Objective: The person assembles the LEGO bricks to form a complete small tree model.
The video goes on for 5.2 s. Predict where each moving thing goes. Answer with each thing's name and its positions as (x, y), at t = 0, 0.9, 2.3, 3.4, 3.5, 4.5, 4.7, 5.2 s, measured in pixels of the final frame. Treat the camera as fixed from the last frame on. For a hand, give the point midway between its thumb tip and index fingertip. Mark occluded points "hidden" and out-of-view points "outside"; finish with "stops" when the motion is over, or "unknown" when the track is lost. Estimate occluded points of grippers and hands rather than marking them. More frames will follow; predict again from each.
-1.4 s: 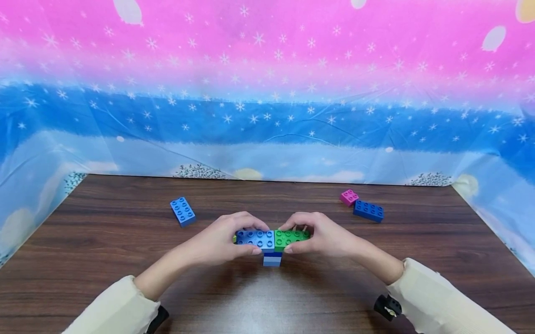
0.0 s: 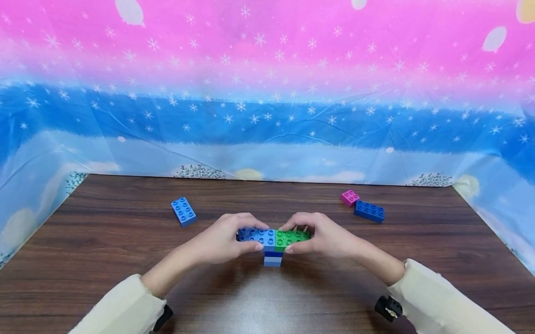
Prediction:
right hand: (278, 238) (278, 237) (316, 229) (355, 208) (355, 208) (356, 209) (357, 211) (355, 213)

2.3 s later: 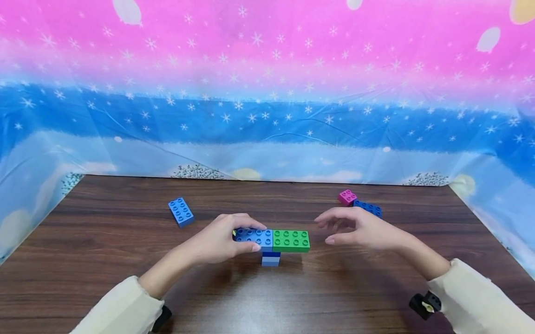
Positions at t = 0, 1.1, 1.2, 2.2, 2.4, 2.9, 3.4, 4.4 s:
dark blue 2x4 brick: (367, 206) (366, 208) (367, 208) (367, 212) (367, 213) (366, 216) (359, 216) (322, 217)
right hand: (314, 227) (353, 207) (353, 207) (354, 208) (354, 210) (353, 213) (346, 212) (311, 216)

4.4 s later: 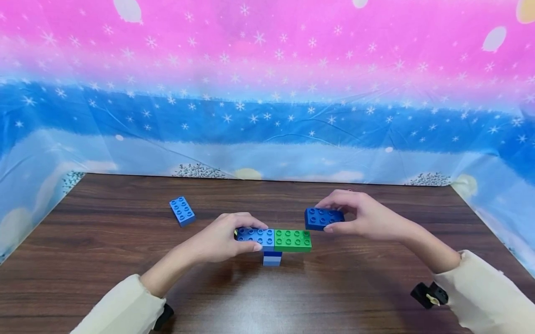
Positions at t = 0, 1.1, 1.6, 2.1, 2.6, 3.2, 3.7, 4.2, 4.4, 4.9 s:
dark blue 2x4 brick: (324, 219) (290, 231) (286, 233) stops
right hand: (313, 218) (279, 230) (276, 232) stops

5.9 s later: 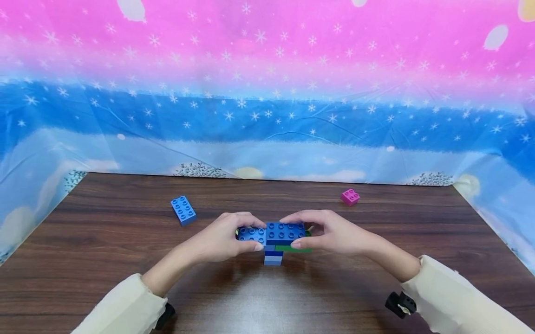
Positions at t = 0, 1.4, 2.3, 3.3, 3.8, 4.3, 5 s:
lime green 2x2 brick: (237, 232) (237, 232) (228, 232) (223, 222) (226, 214) (242, 220) (255, 230)
left hand: (261, 233) (232, 227) (228, 228) (222, 220) (224, 211) (238, 217) (251, 228)

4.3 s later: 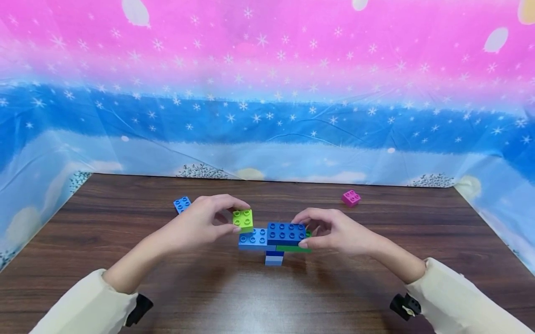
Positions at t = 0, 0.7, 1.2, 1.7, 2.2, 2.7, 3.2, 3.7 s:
lime green 2x2 brick: (243, 221) (256, 231) stops
left hand: (239, 218) (252, 228) (255, 228) (258, 227) stops

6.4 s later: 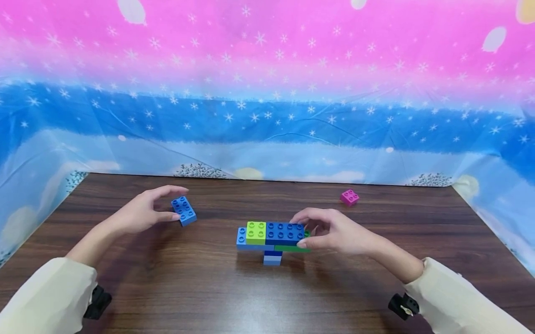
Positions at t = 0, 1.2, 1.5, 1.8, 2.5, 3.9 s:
light blue 2x4 brick: (184, 211) (181, 217) (182, 217) (182, 218) (181, 220) (216, 210)
left hand: (184, 201) (185, 211) (185, 213) (186, 215) (186, 217) (220, 208)

